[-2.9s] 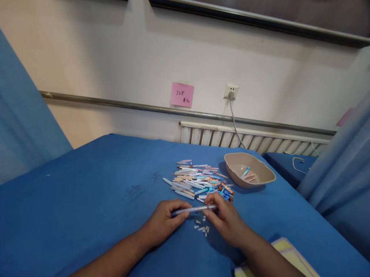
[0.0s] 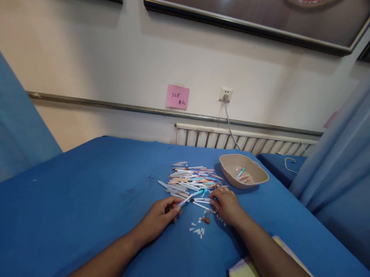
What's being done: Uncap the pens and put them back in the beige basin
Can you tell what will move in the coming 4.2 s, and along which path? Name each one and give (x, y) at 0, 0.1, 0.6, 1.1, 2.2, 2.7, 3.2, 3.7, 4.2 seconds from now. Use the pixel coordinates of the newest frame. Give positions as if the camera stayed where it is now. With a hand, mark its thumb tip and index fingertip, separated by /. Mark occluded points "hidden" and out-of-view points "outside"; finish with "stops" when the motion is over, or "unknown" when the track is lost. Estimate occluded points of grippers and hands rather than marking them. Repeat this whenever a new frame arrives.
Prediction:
light blue pen barrel: (183, 203) (183, 203) (182, 209) (181, 217) (182, 225) stops
short blue pen section: hidden hidden hidden (197, 214) (200, 221) (195, 222) (201, 220) stops
left hand: (184, 208)/(187, 203) (184, 208)/(187, 203) (184, 212)/(186, 211) (185, 220)/(191, 218) (190, 227)/(193, 221) stops
right hand: (213, 202)/(210, 200) (213, 202)/(211, 201) (209, 203)/(205, 202) (202, 217)/(194, 214) (198, 222)/(199, 225) (196, 224)/(197, 224) (196, 228)/(196, 221) (197, 224)/(199, 223) (198, 226)/(194, 227)

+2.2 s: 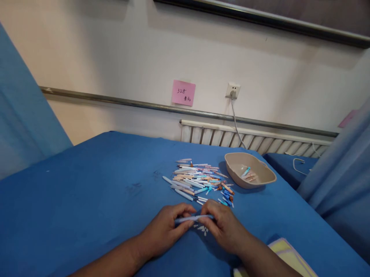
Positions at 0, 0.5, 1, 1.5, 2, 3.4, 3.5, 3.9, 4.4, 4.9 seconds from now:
light blue pen barrel: (186, 220) (186, 219) (185, 217) (185, 219) (185, 220) (191, 206) (191, 205) (186, 202) (184, 205) (185, 209)
short blue pen section: (203, 218) (199, 218) (204, 217) (204, 218) (204, 219) (200, 203) (198, 202) (195, 196) (194, 198) (195, 205)
left hand: (193, 222)/(197, 217) (193, 222)/(197, 215) (193, 222)/(197, 215) (193, 223)/(197, 214) (193, 223)/(197, 215) (191, 212)/(197, 212) (191, 211)/(198, 207) (187, 206)/(192, 208) (187, 208)/(189, 210) (189, 214)/(188, 221)
right hand: (202, 219)/(203, 221) (200, 220)/(200, 220) (199, 224)/(199, 217) (201, 220)/(202, 220) (202, 222)/(198, 223) (215, 196)/(217, 204) (215, 202)/(219, 208) (216, 221)/(216, 220) (219, 202)/(220, 203) (205, 227)/(203, 223)

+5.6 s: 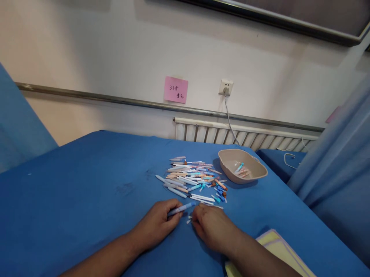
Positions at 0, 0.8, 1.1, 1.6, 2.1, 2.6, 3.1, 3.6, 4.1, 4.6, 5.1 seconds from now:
right hand: (197, 221)/(194, 223) (206, 214)/(203, 216) (210, 212)/(209, 216) (203, 200)/(204, 206) (204, 203)/(203, 209) (203, 205)/(202, 211) (197, 206)/(200, 213) (203, 210)/(199, 199) (198, 211)/(197, 202) (199, 202)/(197, 202) (200, 203)/(201, 201)

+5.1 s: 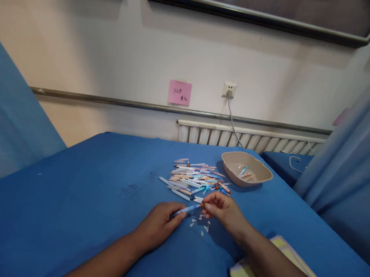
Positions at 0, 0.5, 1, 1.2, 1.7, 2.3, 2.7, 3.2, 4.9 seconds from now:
light blue pen barrel: (183, 211) (184, 214) (185, 215) (185, 214) (185, 215) (186, 213) (187, 213) (187, 211) (236, 158)
short blue pen section: (195, 207) (195, 211) (194, 212) (195, 211) (194, 211) (194, 208) (194, 209) (194, 206) (240, 157)
orange-brown pen cap: (203, 205) (202, 208) (201, 211) (202, 209) (202, 207) (201, 204) (201, 205) (201, 202) (244, 156)
left hand: (188, 212)/(188, 222) (189, 215)/(190, 223) (189, 217)/(189, 227) (190, 216)/(190, 226) (190, 216)/(188, 228) (189, 214)/(190, 217) (189, 214)/(187, 221) (190, 214)/(188, 220) (237, 160)/(235, 157)
right hand: (204, 205)/(205, 204) (201, 208)/(202, 209) (201, 206)/(203, 213) (205, 202)/(200, 210) (203, 206)/(204, 210) (206, 203)/(202, 200) (205, 204)/(202, 203) (208, 199)/(202, 197) unknown

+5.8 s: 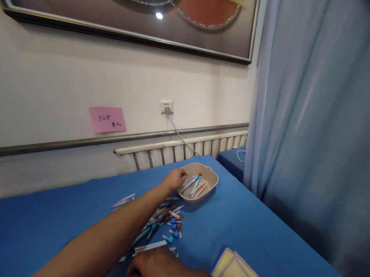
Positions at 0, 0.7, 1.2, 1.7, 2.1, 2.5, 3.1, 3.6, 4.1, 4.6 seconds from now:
light blue pen barrel: (187, 185) (189, 193) stops
short blue pen section: (195, 178) (196, 187) stops
orange-brown pen cap: (199, 175) (200, 183) stops
white pen refill: hidden (150, 262) (147, 266) (142, 271) (145, 273) (149, 273) (141, 272) outside outside outside
left hand: (188, 177)/(187, 176) outside outside outside/(100, 276) outside outside outside outside outside outside

